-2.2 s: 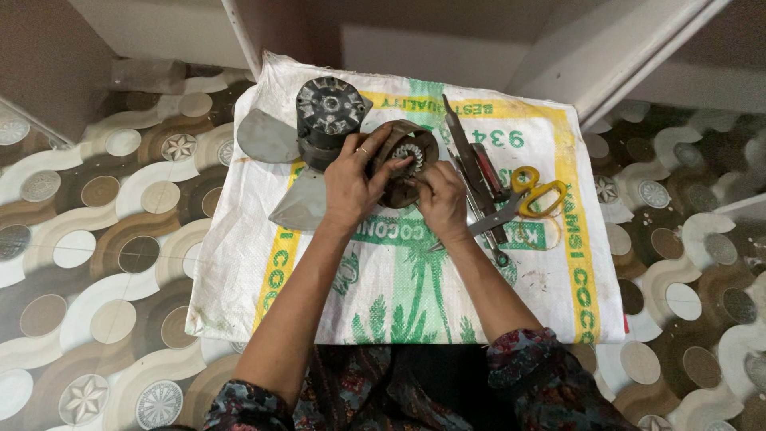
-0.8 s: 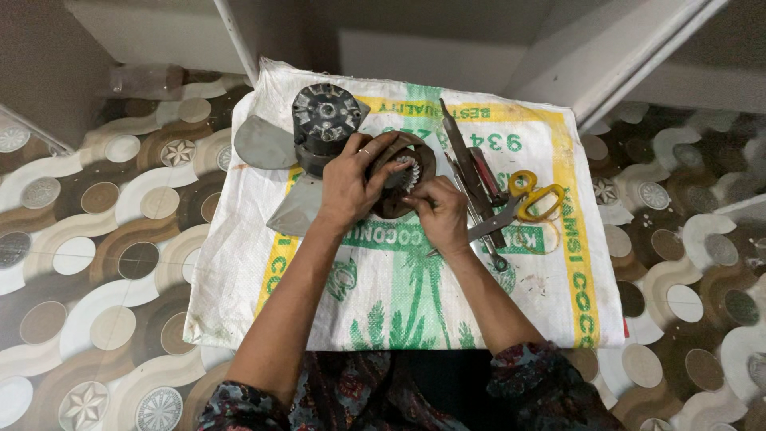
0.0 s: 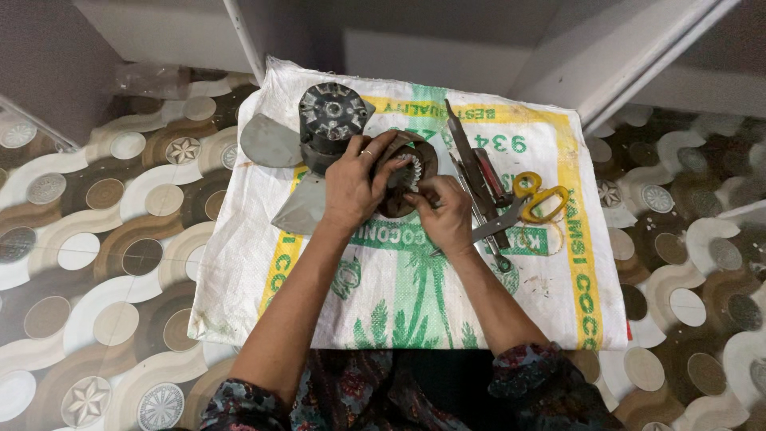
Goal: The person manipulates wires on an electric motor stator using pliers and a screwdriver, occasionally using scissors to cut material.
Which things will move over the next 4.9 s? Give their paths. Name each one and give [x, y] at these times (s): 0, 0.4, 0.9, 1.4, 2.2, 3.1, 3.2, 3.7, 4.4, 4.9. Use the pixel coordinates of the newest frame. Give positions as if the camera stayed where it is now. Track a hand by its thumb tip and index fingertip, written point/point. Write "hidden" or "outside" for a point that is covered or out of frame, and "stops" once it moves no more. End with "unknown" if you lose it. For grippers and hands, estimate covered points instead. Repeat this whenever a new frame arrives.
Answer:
thin metal screwdriver rod: hidden hidden hidden hidden [429, 227] [429, 227] [429, 227] [429, 227] [439, 207] [421, 197]
left hand: [403, 160]/[392, 130] [405, 161]/[393, 132] [404, 163]/[395, 132] [406, 164]/[395, 132] [402, 164]/[393, 132] [404, 167]/[395, 133] [404, 169]/[396, 134] [398, 163]/[392, 133] [407, 152]/[390, 112] [410, 150]/[400, 140]
right hand: [412, 196]/[421, 188] [416, 192]/[418, 197] [422, 196]/[422, 193] [423, 193]/[420, 188] [410, 190]/[444, 150] [406, 198]/[420, 152] [407, 197]/[417, 154] [403, 196]/[424, 154] [456, 218]/[457, 214] [441, 208]/[433, 198]

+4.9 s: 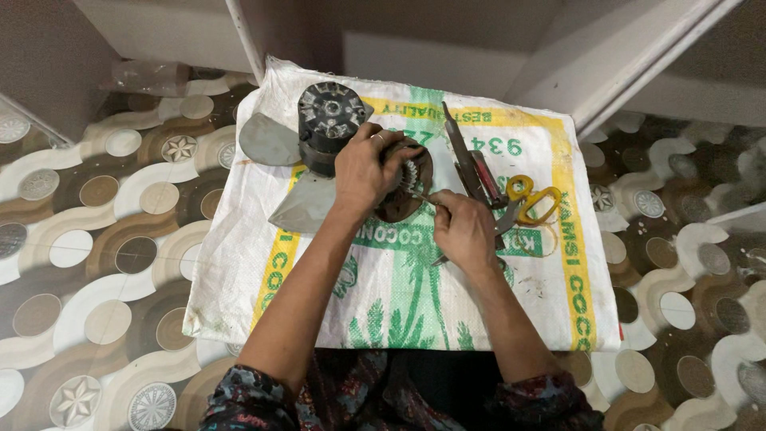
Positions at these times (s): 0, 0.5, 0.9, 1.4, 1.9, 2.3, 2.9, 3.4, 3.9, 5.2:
rusty round motor stator: [400, 178] [400, 177] [400, 178] [399, 181] [403, 180] [404, 178] [406, 176] [412, 189] [432, 174] [413, 168]
thin metal screwdriver rod: [424, 196] [423, 198] [421, 193] [418, 201] [429, 196] [419, 193] [422, 192] [468, 174] [460, 150] [423, 197]
left hand: [413, 149]/[403, 139] [414, 147]/[401, 135] [417, 149]/[403, 138] [421, 151]/[405, 139] [420, 150]/[406, 138] [428, 148]/[411, 135] [424, 149]/[411, 136] [429, 154]/[412, 134] [418, 141]/[423, 124] [443, 140]/[394, 142]
right hand: [442, 207]/[435, 197] [435, 201]/[428, 191] [434, 205]/[422, 190] [437, 222]/[426, 209] [435, 203]/[427, 197] [431, 206]/[422, 197] [438, 205]/[428, 196] [478, 182]/[472, 171] [465, 164]/[465, 156] [430, 206]/[432, 202]

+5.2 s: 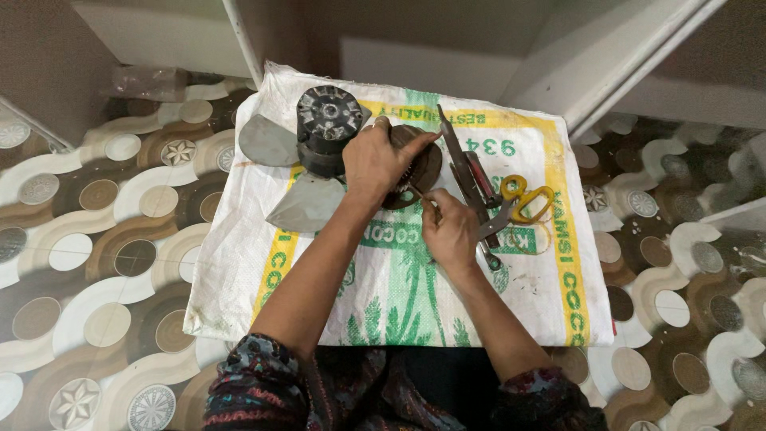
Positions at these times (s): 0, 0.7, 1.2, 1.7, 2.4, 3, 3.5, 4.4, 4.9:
rusty round motor stator: [408, 165] [410, 164] [409, 165] [408, 167] [407, 169] [408, 173] [411, 185] [417, 161] [406, 173]
thin metal screwdriver rod: [419, 194] [422, 198] [419, 195] [417, 197] [415, 195] [438, 198] [421, 225] stops
left hand: [436, 138]/[390, 141] [439, 136]/[391, 139] [438, 135]/[390, 142] [440, 137]/[390, 143] [429, 139]/[386, 149] [426, 147]/[383, 152] [414, 152]/[410, 137] [427, 162]/[436, 109] [408, 162]/[406, 125]
right hand: [426, 202]/[428, 199] [434, 204]/[432, 201] [429, 201]/[429, 196] [424, 206]/[422, 199] [427, 204]/[421, 189] [452, 206]/[446, 205] [437, 212]/[432, 160] [429, 197]/[442, 179] [430, 188]/[431, 171]

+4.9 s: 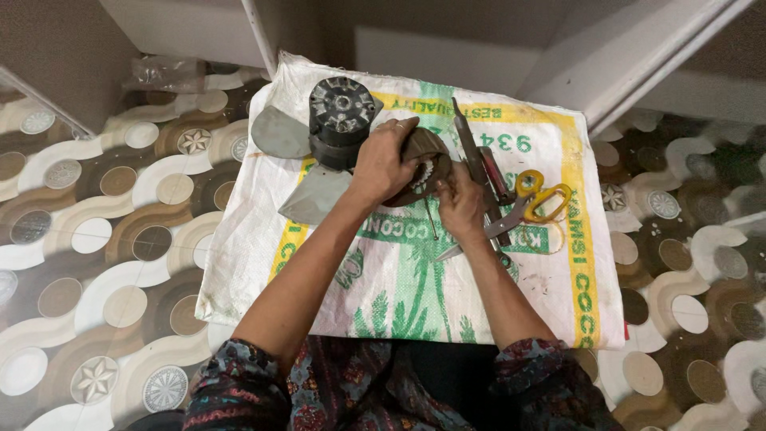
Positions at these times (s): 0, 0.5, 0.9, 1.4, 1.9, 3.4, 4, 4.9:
rusty round motor stator: [416, 165] [412, 164] [402, 160] [403, 160] [402, 158] [394, 163] stops
left hand: [419, 154]/[418, 116] [394, 170]/[390, 127] [385, 147]/[370, 123] [379, 148]/[364, 133] [383, 151]/[374, 141] [381, 161]/[359, 148] [405, 219]/[400, 206] [409, 216]/[409, 218]
right hand: [441, 181]/[443, 163] [442, 177]/[454, 149] [428, 180]/[442, 149] [433, 177]/[433, 165] [430, 179]/[433, 159] [443, 165]/[442, 153] [434, 201]/[434, 184] [418, 220]/[415, 217]

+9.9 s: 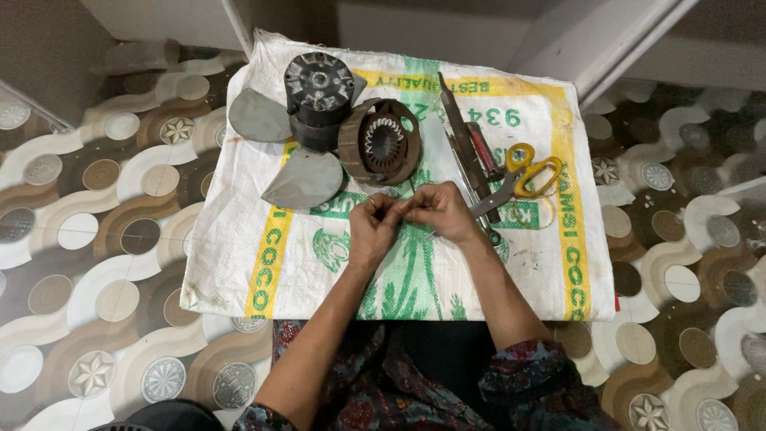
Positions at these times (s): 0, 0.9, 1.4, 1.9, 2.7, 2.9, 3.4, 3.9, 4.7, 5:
yellow-handled scissors: [510, 183] [510, 183] [510, 183] [497, 191] [506, 213] [505, 214] [505, 215] [504, 221] stops
left hand: [406, 204]/[405, 207] [403, 197]/[398, 205] [419, 208]/[409, 203] [404, 243]/[399, 224] [403, 236]/[402, 212] [404, 235]/[400, 215] [405, 237]/[401, 226] [404, 241]/[401, 232] [408, 236]/[401, 220] [407, 234]/[396, 207]
right hand: [408, 215]/[410, 211] [416, 223]/[412, 214] [427, 184]/[432, 175] [443, 226]/[434, 220] [432, 208]/[418, 204] [430, 207]/[417, 205] [437, 217]/[417, 210] [429, 220]/[419, 214] [433, 216]/[418, 208] [431, 217]/[421, 213]

